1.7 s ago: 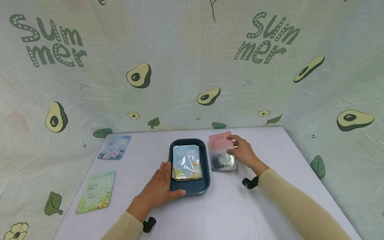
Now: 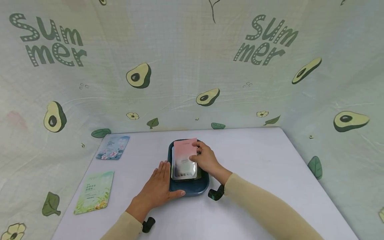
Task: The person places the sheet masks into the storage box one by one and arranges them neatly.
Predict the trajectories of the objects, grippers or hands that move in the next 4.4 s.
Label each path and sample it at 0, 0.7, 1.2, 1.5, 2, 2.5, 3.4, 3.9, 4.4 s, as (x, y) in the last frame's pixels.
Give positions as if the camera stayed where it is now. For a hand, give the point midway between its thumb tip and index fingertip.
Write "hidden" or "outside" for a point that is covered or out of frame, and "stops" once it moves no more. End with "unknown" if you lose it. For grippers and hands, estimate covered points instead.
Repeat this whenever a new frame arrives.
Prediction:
green sheet mask packet: (95, 192) (95, 192) (95, 192) (95, 192) (95, 192) (95, 192) (95, 192) (98, 189) (134, 176)
right hand: (192, 152) (192, 154) (202, 151) (205, 162) (205, 173) (203, 176) unknown

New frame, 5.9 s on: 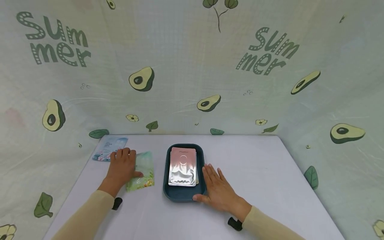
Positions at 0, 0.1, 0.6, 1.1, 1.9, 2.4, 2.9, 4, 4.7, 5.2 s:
green sheet mask packet: (139, 171) (140, 169) (140, 169) (138, 169) (143, 169) (144, 169) (143, 164) (181, 161) (182, 163) (183, 167)
left hand: (136, 168) (136, 166) (133, 165) (129, 165) (135, 166) (136, 165) (135, 156) (176, 152) (175, 156) (166, 146)

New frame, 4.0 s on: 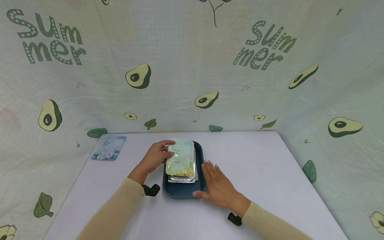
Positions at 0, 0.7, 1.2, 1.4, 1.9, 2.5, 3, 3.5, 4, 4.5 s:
blue floral sheet mask packet: (109, 148) (109, 148) (109, 148) (109, 148) (109, 148) (109, 147) (117, 149) (140, 163) (139, 168) (139, 168)
left hand: (174, 149) (174, 153) (164, 144) (156, 147) (129, 153) (112, 154) (126, 160) (143, 176) (134, 168) (136, 166)

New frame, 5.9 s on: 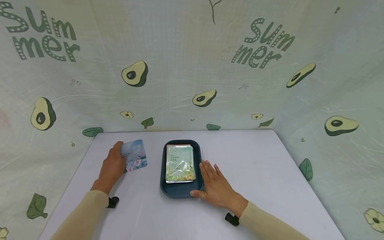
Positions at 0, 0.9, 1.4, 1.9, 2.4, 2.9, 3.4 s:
blue floral sheet mask packet: (133, 155) (137, 157) (143, 150) (155, 148) (172, 157) (179, 159) (178, 160)
left hand: (121, 152) (129, 153) (135, 146) (148, 143) (166, 150) (173, 153) (167, 152)

